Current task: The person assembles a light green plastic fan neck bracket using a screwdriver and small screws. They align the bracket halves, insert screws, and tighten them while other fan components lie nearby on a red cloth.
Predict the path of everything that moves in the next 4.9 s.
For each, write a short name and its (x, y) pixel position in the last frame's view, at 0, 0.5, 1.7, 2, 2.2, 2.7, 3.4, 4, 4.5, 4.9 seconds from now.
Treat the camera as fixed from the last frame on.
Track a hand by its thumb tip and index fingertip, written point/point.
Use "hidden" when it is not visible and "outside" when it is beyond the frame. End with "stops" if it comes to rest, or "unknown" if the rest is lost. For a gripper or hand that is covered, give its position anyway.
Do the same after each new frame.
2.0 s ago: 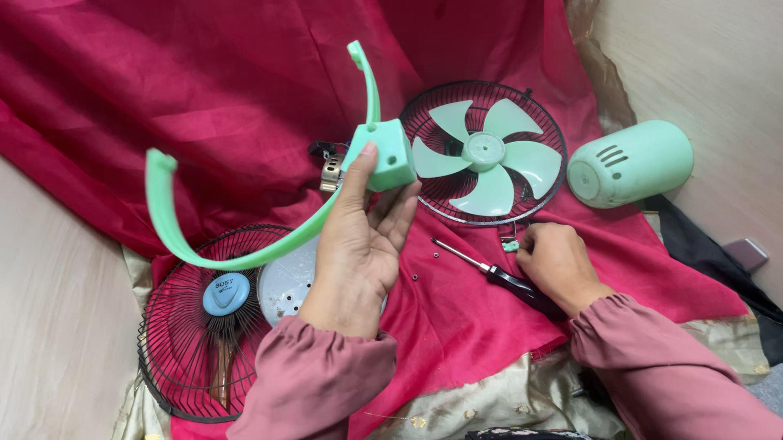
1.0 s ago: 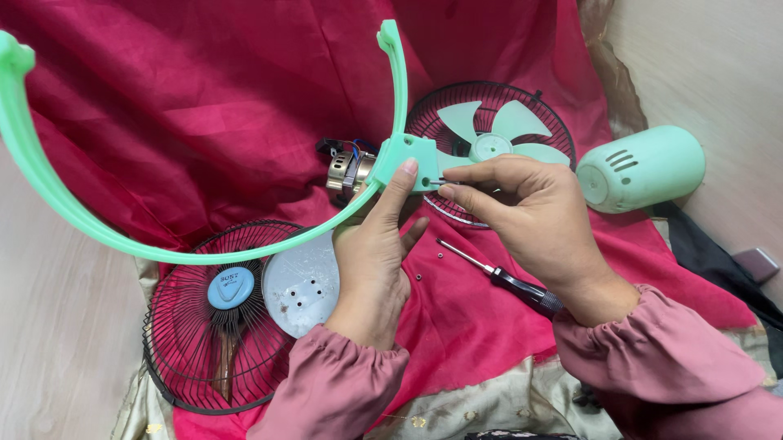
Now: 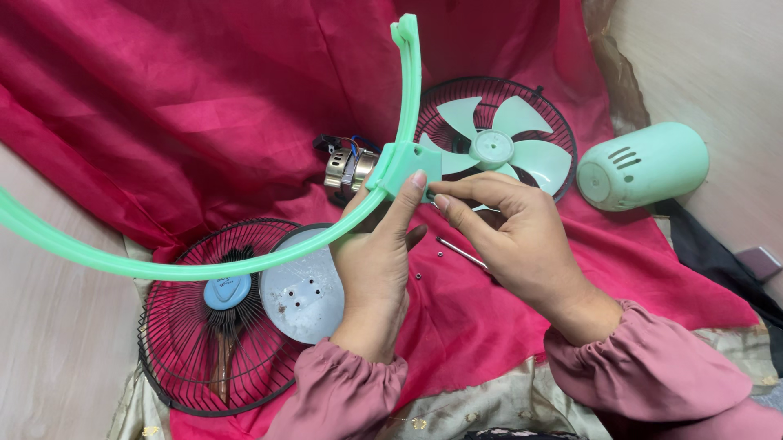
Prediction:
light green curved fan neck bracket: (407, 170) (428, 170) (321, 186) (319, 196) (322, 199) (317, 203) (305, 200) (306, 200) (319, 206) (314, 220)
black-handled screwdriver: (471, 259) (471, 259) (471, 259) (498, 280) (486, 260) (465, 189) (437, 191) (434, 196) (430, 204) (420, 218)
small metal screw: (432, 194) hidden (339, 200) (336, 209) (341, 211) (336, 217) (325, 213) (325, 213) (339, 224) (333, 237)
left hand: (416, 180)/(397, 161) (432, 185)/(421, 162) (322, 193)/(312, 189) (319, 203)/(310, 200) (324, 203)/(313, 197) (320, 210)/(309, 202) (308, 206)/(296, 199) (308, 206)/(298, 199) (325, 213)/(312, 198) (322, 226)/(305, 209)
right hand: (442, 205)/(433, 187) (467, 201)/(474, 167) (511, 301)/(509, 268) (517, 310)/(518, 282) (496, 287)/(507, 266) (475, 216)/(475, 189) (449, 210)/(462, 177) (446, 215)/(459, 185) (432, 216)/(449, 192) (438, 222)/(443, 194)

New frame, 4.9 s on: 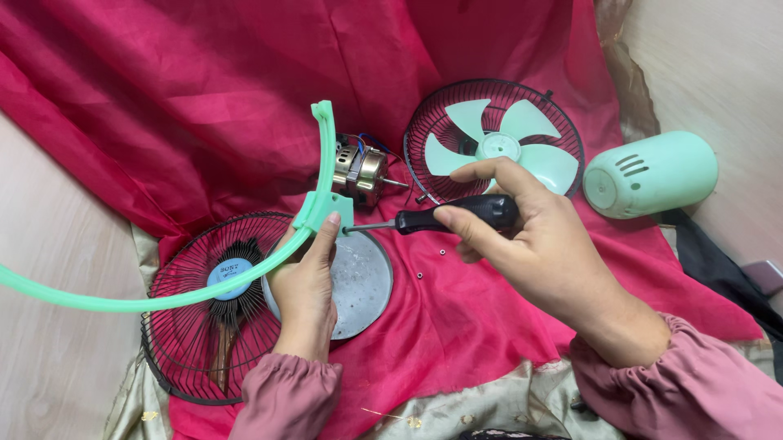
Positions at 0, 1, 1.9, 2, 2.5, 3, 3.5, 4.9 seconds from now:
light green curved fan neck bracket: (327, 211) (326, 236) (328, 236) (328, 236) (302, 234) (321, 196) (340, 175) (413, 221)
black-handled screwdriver: (428, 220) (426, 270) (424, 291) (425, 290) (440, 271) (430, 268) (399, 260) (399, 260)
left hand: (334, 219)/(318, 200) (336, 245)/(320, 232) (334, 255)/(269, 232) (333, 255)/(266, 232) (306, 252)/(239, 234) (307, 211)/(318, 205) (317, 197)/(334, 189) (432, 261)/(401, 227)
right hand: (450, 222)/(457, 193) (446, 295)/(443, 272) (453, 279)/(409, 308) (457, 277)/(409, 307) (482, 266)/(423, 287) (441, 297)/(436, 267) (414, 268)/(420, 252) (438, 223)/(416, 228)

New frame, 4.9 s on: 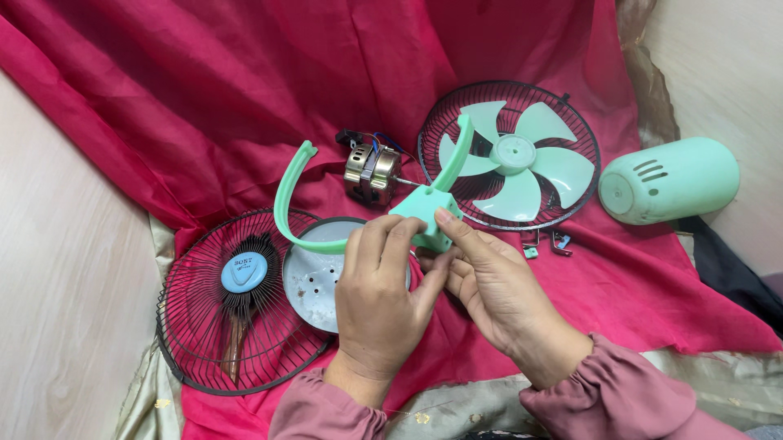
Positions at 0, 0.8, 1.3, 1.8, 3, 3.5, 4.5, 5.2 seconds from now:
light green curved fan neck bracket: (427, 215) (403, 200) (312, 144) (403, 171) (418, 166) (409, 174) (354, 189) (365, 197)
left hand: (446, 254)/(416, 220) (420, 238)/(384, 205) (334, 170)/(289, 153) (405, 212)/(368, 162) (428, 196)/(420, 136) (425, 200)/(407, 149) (357, 180)/(351, 187) (365, 193)/(350, 197)
right hand: (452, 217)/(429, 222) (437, 232)/(415, 232) (438, 234)/(420, 234) (456, 206)/(469, 140) (469, 155)/(433, 159) (453, 179)/(411, 203) (471, 241)/(471, 231) (454, 254)/(452, 248)

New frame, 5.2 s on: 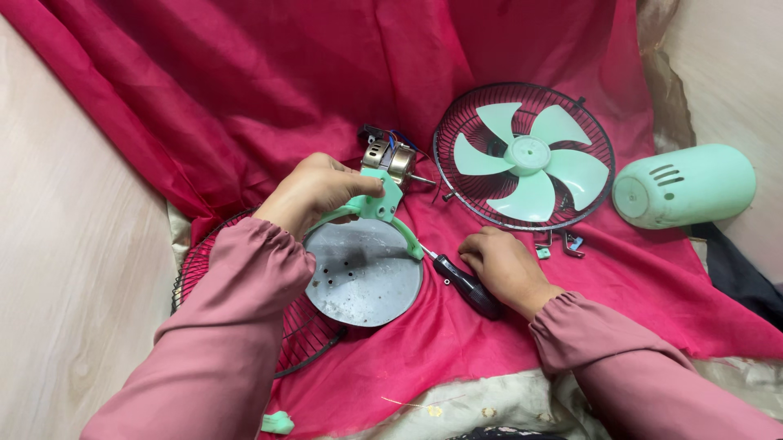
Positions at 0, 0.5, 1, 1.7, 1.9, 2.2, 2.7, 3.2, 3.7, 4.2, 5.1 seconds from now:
left hand: (379, 191)/(364, 195) (387, 193)/(372, 197) (390, 198)/(380, 193) (390, 203)/(377, 197) (391, 202)/(378, 198) (392, 202)/(377, 200) stops
right hand: (464, 256)/(462, 250) (463, 253)/(465, 246) (400, 192)/(394, 182) (398, 187)/(395, 185) (398, 187)/(395, 186) (398, 185)/(396, 188) (399, 184)/(396, 189) (406, 186)/(404, 182) (396, 208)/(393, 180) (400, 212)/(395, 184) (406, 221)/(390, 182)

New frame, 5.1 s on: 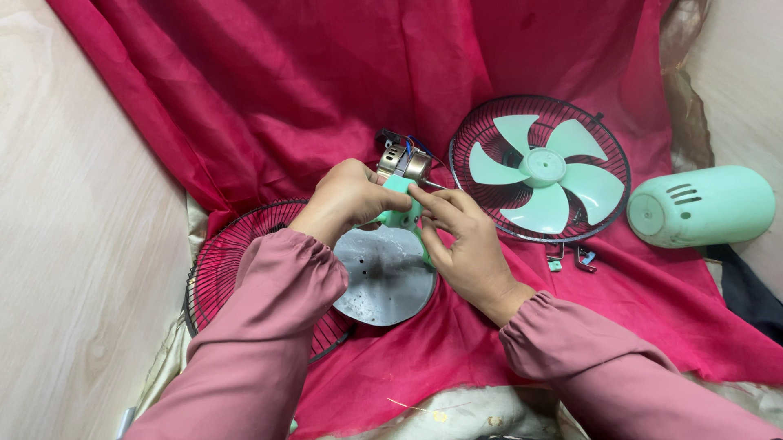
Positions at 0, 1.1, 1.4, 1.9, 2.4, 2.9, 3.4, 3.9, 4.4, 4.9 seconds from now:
light green curved fan neck bracket: (400, 202) (400, 202) (399, 201) (397, 203) (397, 200) (397, 202) (400, 202) (407, 204) (473, 197) (496, 201)
left hand: (409, 205)/(392, 205) (408, 207)/(392, 207) (409, 205)/(392, 206) (405, 205)/(391, 205) (407, 207)/(393, 203) (410, 208)/(390, 207) (410, 206)/(391, 207) (412, 207)/(396, 205) (466, 212)/(458, 178) (482, 233)/(497, 168)
right hand: (425, 225)/(412, 185) (426, 226)/(413, 186) (426, 228)/(411, 188) (422, 226)/(408, 187) (418, 203)/(413, 188) (413, 198)/(420, 192) (416, 193)/(426, 185) (460, 294)/(467, 268) (453, 257)/(444, 185) (531, 236)/(465, 165)

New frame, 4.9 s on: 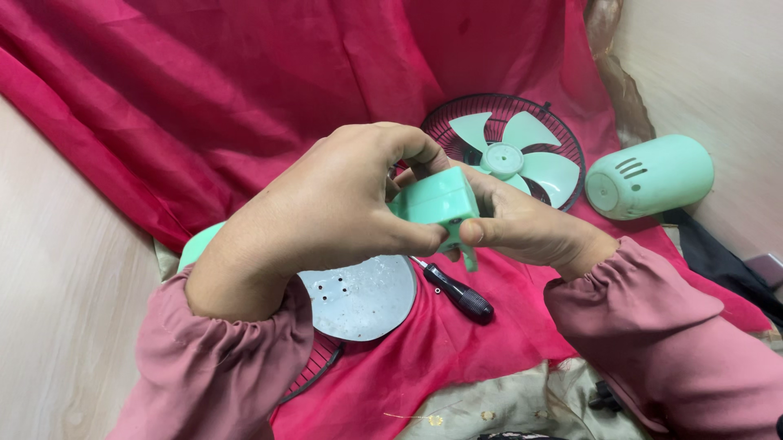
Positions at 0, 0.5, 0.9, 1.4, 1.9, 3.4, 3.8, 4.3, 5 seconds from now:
light green curved fan neck bracket: (437, 204) (424, 223) (414, 232) (389, 239) (352, 253) (280, 245) (281, 245) (280, 249) (283, 256)
black-handled screwdriver: (442, 281) (442, 281) (442, 281) hidden hidden (360, 234) (357, 234) (338, 240) (332, 244)
left hand: (427, 237)/(431, 174) (415, 240)/(436, 193) (385, 249)/(340, 165) (378, 249)/(377, 227) (371, 253)/(350, 239) (281, 253)/(263, 240) (283, 255)/(265, 242) (281, 259)/(262, 247) (284, 266)/(264, 257)
right hand: (470, 232)/(406, 175) (433, 247)/(409, 187) (417, 260)/(400, 207) (388, 269)/(389, 216) (352, 293)/(365, 236) (386, 248)/(385, 219) (382, 251)/(381, 219) (366, 266)/(342, 218) (344, 252)/(350, 209)

